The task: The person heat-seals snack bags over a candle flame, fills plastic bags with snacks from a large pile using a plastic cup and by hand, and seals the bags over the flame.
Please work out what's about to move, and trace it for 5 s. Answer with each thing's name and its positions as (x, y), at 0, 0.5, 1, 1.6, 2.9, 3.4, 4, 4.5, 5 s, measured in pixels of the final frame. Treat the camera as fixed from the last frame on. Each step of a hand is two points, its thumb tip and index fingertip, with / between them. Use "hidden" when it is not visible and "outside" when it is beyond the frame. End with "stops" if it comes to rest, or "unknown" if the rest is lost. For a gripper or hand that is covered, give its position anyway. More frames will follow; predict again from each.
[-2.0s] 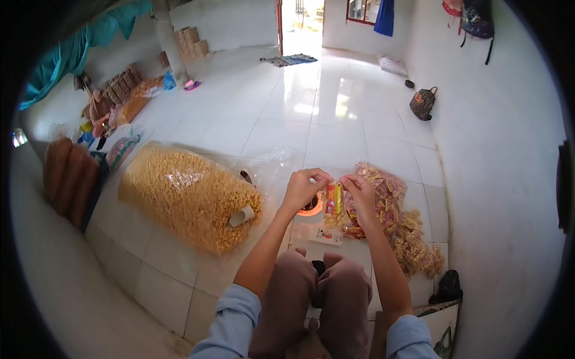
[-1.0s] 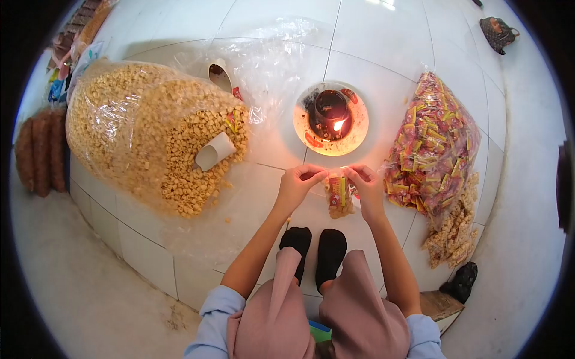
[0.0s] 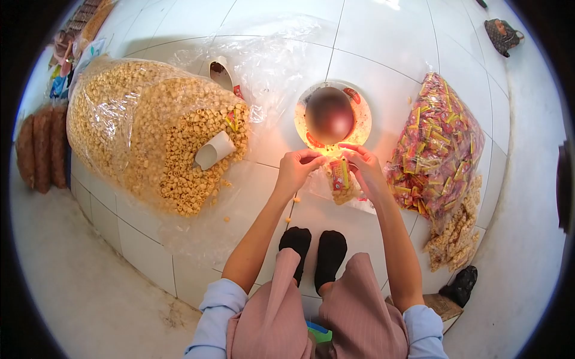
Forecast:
snack bag with red and yellow label: (341, 179) (339, 180) (346, 167) (347, 160) (333, 170) (329, 179) (323, 183) (342, 171) (345, 162)
left hand: (324, 158)/(322, 157) (321, 159)/(321, 159) (320, 149)/(319, 148) (319, 142)/(320, 144) (310, 146)/(310, 147) (315, 182)/(315, 177) (308, 174)/(305, 168) (334, 145)/(336, 142) (326, 140)/(328, 140)
right hand: (347, 150)/(342, 147) (344, 153)/(342, 154) (345, 140)/(344, 141) (347, 135)/(345, 136) (344, 146)/(342, 144) (350, 176)/(351, 170) (355, 164)/(354, 156) (360, 149)/(359, 148) (357, 138)/(355, 138)

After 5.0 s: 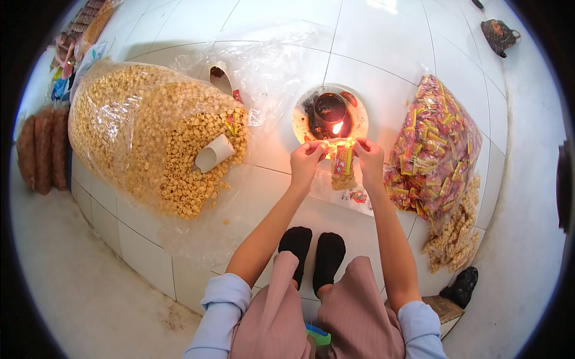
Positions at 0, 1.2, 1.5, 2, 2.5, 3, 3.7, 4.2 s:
snack bag with red and yellow label: (342, 164) (349, 160) (342, 164) (393, 291) outside (512, 319) (453, 249) (459, 251)
left hand: (323, 143)/(325, 143) (334, 139)/(333, 140) (323, 145)/(324, 144) (332, 316)/(310, 293) unknown
right hand: (353, 141)/(351, 141) (364, 137)/(362, 137) (356, 142)/(354, 142) (438, 306)/(446, 301) unknown

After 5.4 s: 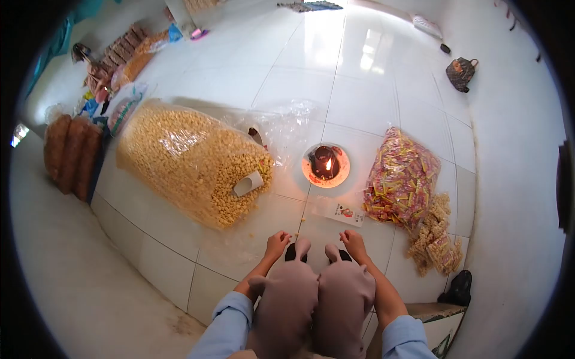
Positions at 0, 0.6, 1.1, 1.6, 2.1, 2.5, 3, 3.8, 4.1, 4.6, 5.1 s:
small clear plastic bag: hidden (315, 203) (305, 201) (311, 152) (312, 173) (321, 164) (314, 167) (305, 165) (309, 169) (314, 182) (305, 175)
left hand: (290, 236)/(288, 236) (309, 202)/(304, 201) (292, 192)/(292, 195) (270, 151)/(281, 148) (309, 169)/(303, 167) (323, 168)/(314, 165) (314, 172)/(301, 169) (303, 174)/(293, 171) (309, 178)/(297, 173) (313, 191)/(302, 181) (284, 175)/(279, 175)
right hand: (341, 233)/(344, 238) (319, 210)/(322, 208) (313, 206)/(319, 203) (344, 143)/(350, 133) (325, 173)/(321, 166) (331, 166)/(331, 154) (323, 169)/(325, 161) (330, 167)/(326, 161) (328, 170)/(317, 167) (329, 187)/(314, 179) (341, 175)/(335, 165)

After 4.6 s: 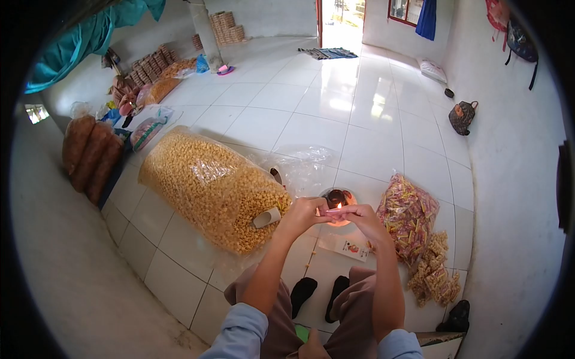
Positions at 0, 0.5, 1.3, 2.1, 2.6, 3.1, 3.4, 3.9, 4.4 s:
small clear plastic bag: (333, 214) (327, 208) (329, 201) (328, 206) (263, 232) (252, 228) (257, 227) (255, 233) (242, 238)
left hand: (332, 220)/(324, 212) (311, 207)/(307, 206) (304, 195)/(305, 189) (298, 203)/(288, 183) (271, 233)/(259, 221) (260, 230)/(251, 225) (265, 231)/(258, 227) (262, 234)/(256, 230) (249, 235)/(243, 234)
right hand: (344, 217)/(333, 211) (353, 209)/(349, 201) (357, 199)/(353, 197) (357, 206)/(353, 201) (267, 225)/(264, 223) (252, 227)/(252, 225) (258, 220)/(257, 220) (259, 232)/(254, 228) (275, 218)/(267, 204)

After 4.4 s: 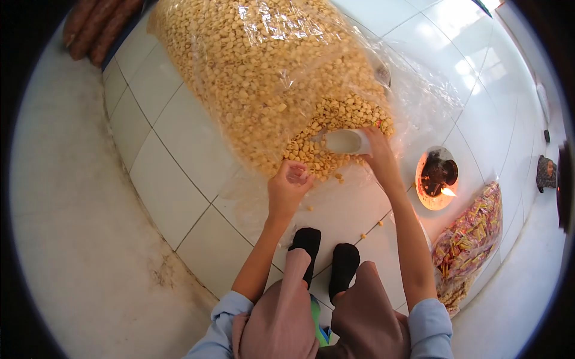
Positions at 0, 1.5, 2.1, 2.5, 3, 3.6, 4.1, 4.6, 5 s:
small clear plastic bag: (297, 175) (282, 180) (299, 162) (331, 138) (335, 141) (337, 138) (318, 141) (323, 137) (331, 134)
white plastic scoop cup: (347, 142) (341, 150) (335, 141) (373, 118) (356, 131) (364, 121) (355, 133) (353, 148) (353, 148)
left hand: (313, 175)/(303, 168) (296, 181)/(285, 174) (317, 167)/(304, 155) (343, 145)/(333, 125) (343, 153)/(335, 123) (343, 153)/(330, 117) (340, 151)/(316, 116) (335, 136)/(319, 105) (334, 150)/(327, 132)
right hand: (364, 155)/(364, 128) (355, 160)/(347, 136) (357, 159)/(351, 125) (402, 141)/(396, 97) (389, 145)/(368, 108) (404, 136)/(382, 100) (372, 149)/(370, 121) (337, 139)/(334, 135) (355, 130)/(354, 128)

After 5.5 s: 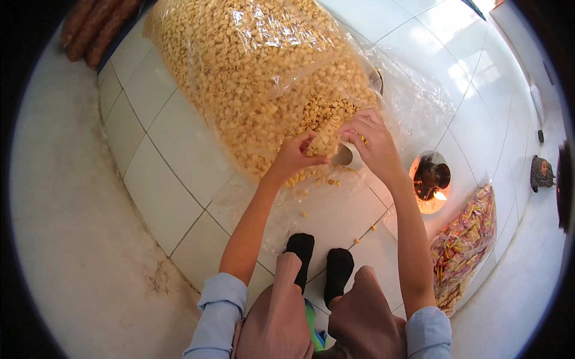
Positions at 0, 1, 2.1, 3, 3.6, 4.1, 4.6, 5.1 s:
small clear plastic bag: (323, 142) (285, 148) (299, 161) (313, 153) (305, 148) (319, 155) (318, 173) (318, 174)
white plastic scoop cup: (347, 155) (362, 131) (351, 140) (352, 138) (342, 137) (346, 140) stops
left hand: (330, 162)/(324, 143) (305, 157)/(286, 141) (317, 169)/(302, 152) (327, 164)/(309, 145) (323, 158)/(303, 144) (323, 150)/(317, 136) (315, 145)/(314, 147) (317, 149)/(317, 149)
right hand: (344, 136)/(347, 134) (374, 147)/(377, 123) (363, 157)/(363, 128) (375, 155)/(366, 119) (347, 143)/(355, 120) (329, 144)/(332, 138) (324, 155)/(323, 156) (328, 155)/(327, 154)

